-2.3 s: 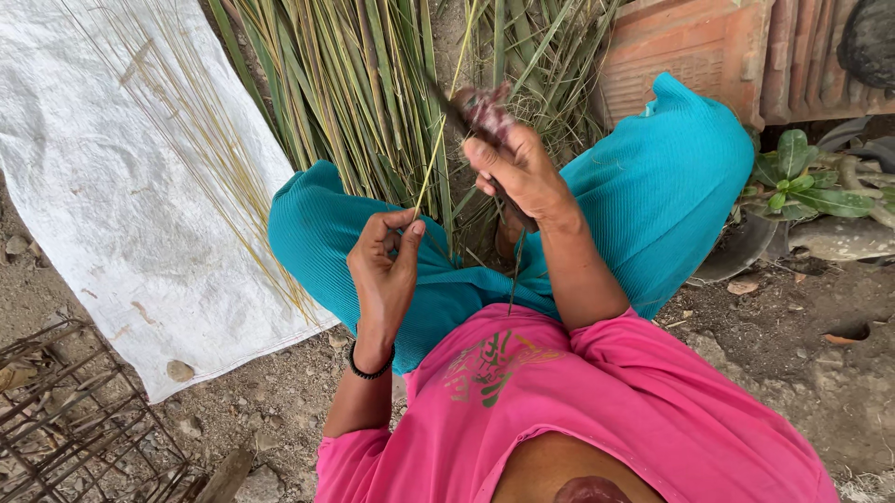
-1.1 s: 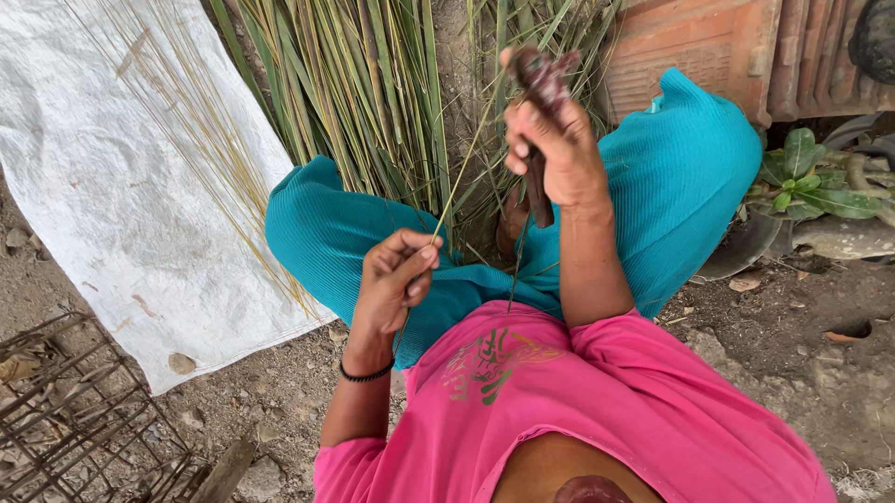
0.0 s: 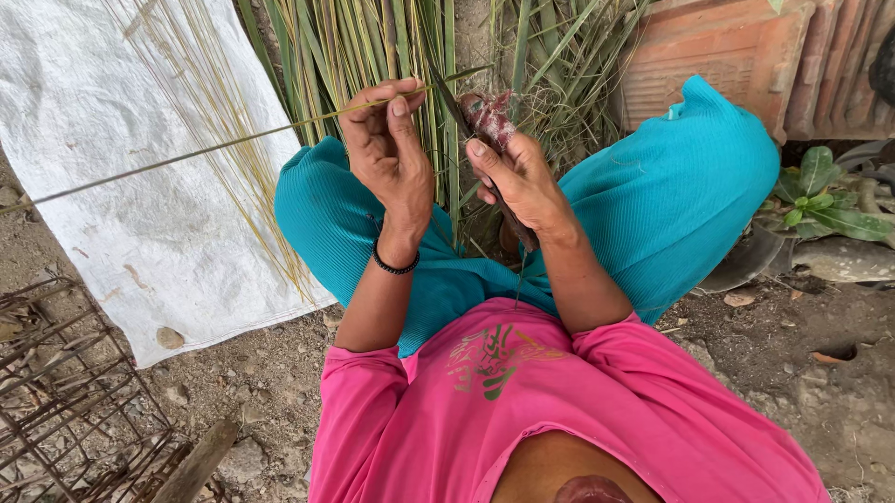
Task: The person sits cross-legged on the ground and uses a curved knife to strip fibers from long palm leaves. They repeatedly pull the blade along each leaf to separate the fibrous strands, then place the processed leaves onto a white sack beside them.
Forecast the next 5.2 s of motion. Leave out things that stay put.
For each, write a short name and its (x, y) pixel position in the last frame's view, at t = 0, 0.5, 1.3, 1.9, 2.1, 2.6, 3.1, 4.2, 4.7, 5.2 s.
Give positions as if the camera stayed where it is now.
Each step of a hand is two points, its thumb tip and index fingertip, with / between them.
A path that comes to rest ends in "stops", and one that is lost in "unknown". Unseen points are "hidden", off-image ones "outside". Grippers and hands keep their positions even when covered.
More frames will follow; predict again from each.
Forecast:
dark curved knife: (482, 156) (496, 133) (500, 155) (518, 159) (553, 144) (514, 146) (526, 152) (479, 179) (500, 175) (522, 146)
thin yellow palm leaf rib: (231, 142) (275, 208) (367, 283) (504, 71) (519, 86) (516, 61) (504, 85) (474, 50) (498, 74) (495, 86)
left hand: (399, 103)/(390, 91) (411, 114)/(408, 103) (429, 132)/(439, 136) (460, 135)/(477, 124) (476, 139)/(486, 121) (468, 132)/(483, 135) (475, 151)/(492, 157) (438, 172)/(452, 185) (454, 201)/(474, 206) (471, 203)/(477, 187)
right hand: (471, 143)/(471, 154) (491, 115)/(484, 107) (489, 132)/(489, 150) (510, 137)/(485, 113) (557, 113)/(540, 65) (505, 150)/(495, 127) (520, 128)/(513, 132) (488, 189)/(466, 151) (504, 190)/(480, 146) (517, 142)/(498, 96)

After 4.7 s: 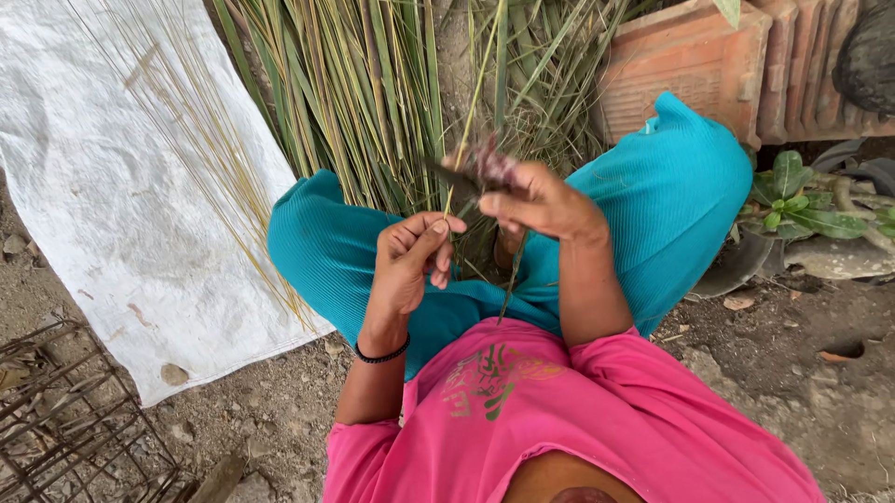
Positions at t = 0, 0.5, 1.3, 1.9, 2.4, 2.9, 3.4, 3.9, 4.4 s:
dark curved knife: (482, 194) (501, 166) (502, 156) (539, 143) (580, 120) (585, 94) (536, 128) (511, 130) (510, 118)
thin yellow palm leaf rib: (474, 101) (472, 111) (476, 120) (461, 156) (400, 185) (49, 436) (216, 258) hidden hidden
left hand: (441, 222)/(460, 226) (457, 223)/(463, 207) (422, 236)/(428, 227) (347, 303)/(356, 292) (180, 358)/(190, 352) (111, 463)/(120, 450) (206, 285)/(182, 287) (355, 141)/(330, 118) (441, 203)/(426, 188)
right hand: (487, 209)/(462, 169) (495, 163)/(475, 121) (499, 148)/(483, 121) (542, 113)/(532, 64) (602, 70)/(588, 79) (603, 49)/(592, 59) (538, 82)/(537, 86) (501, 88)/(499, 77) (508, 89)/(504, 94)

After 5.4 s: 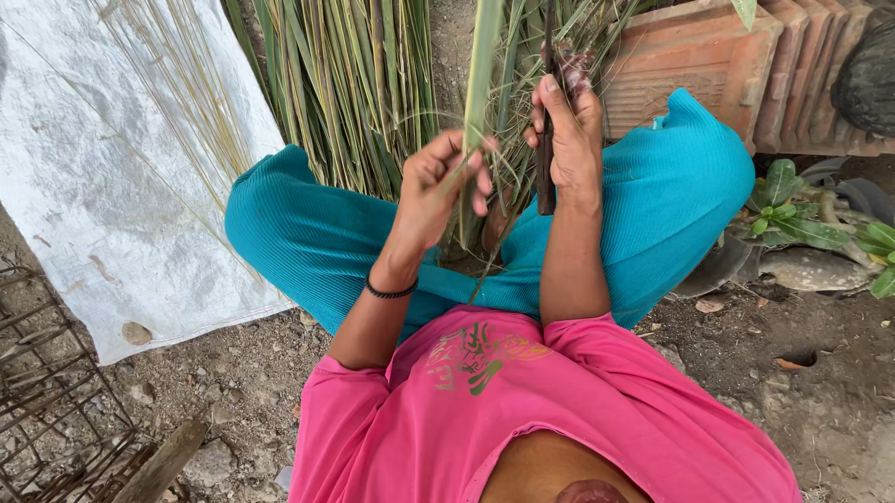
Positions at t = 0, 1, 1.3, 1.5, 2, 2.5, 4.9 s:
dark curved knife: (545, 105) (533, 126) (490, 150) (496, 144) (487, 150) (480, 137) hidden
long green palm leaf: (481, 70) (500, 75) (442, 61) (445, 54) (454, 54) (468, 51) (436, 68)
left hand: (473, 152)/(490, 144) (481, 137)/(491, 141) (438, 103)/(453, 118) (437, 102)/(452, 123) (445, 109)/(457, 129) (456, 118)/(469, 143) (262, 332)/(274, 339)
right hand: (548, 79)/(543, 59) (526, 112)/(522, 97) (484, 156)/(476, 144) (489, 146)/(476, 138) (484, 147)/(467, 139) (482, 139)/(473, 145) unknown

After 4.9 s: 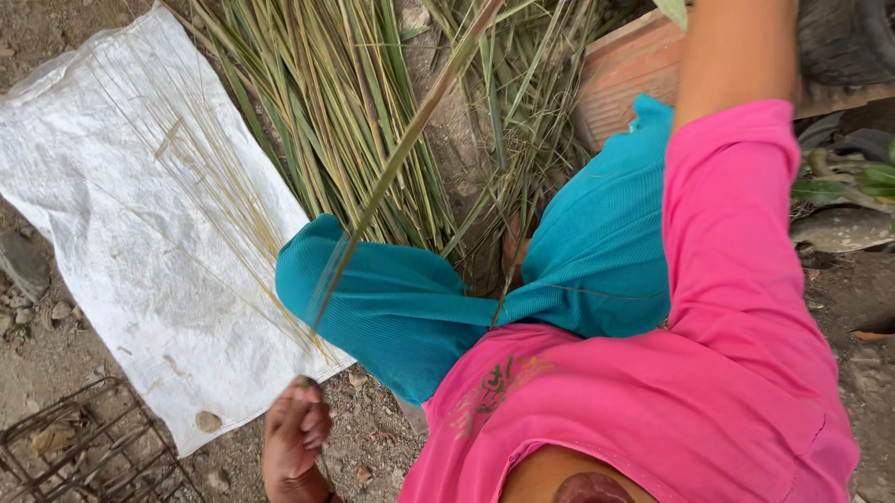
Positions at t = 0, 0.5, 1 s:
long green palm leaf: (413, 133) (259, 93) (393, 42)
left hand: (301, 392)/(312, 396) (108, 329)/(135, 339) (387, 129)/(412, 126)

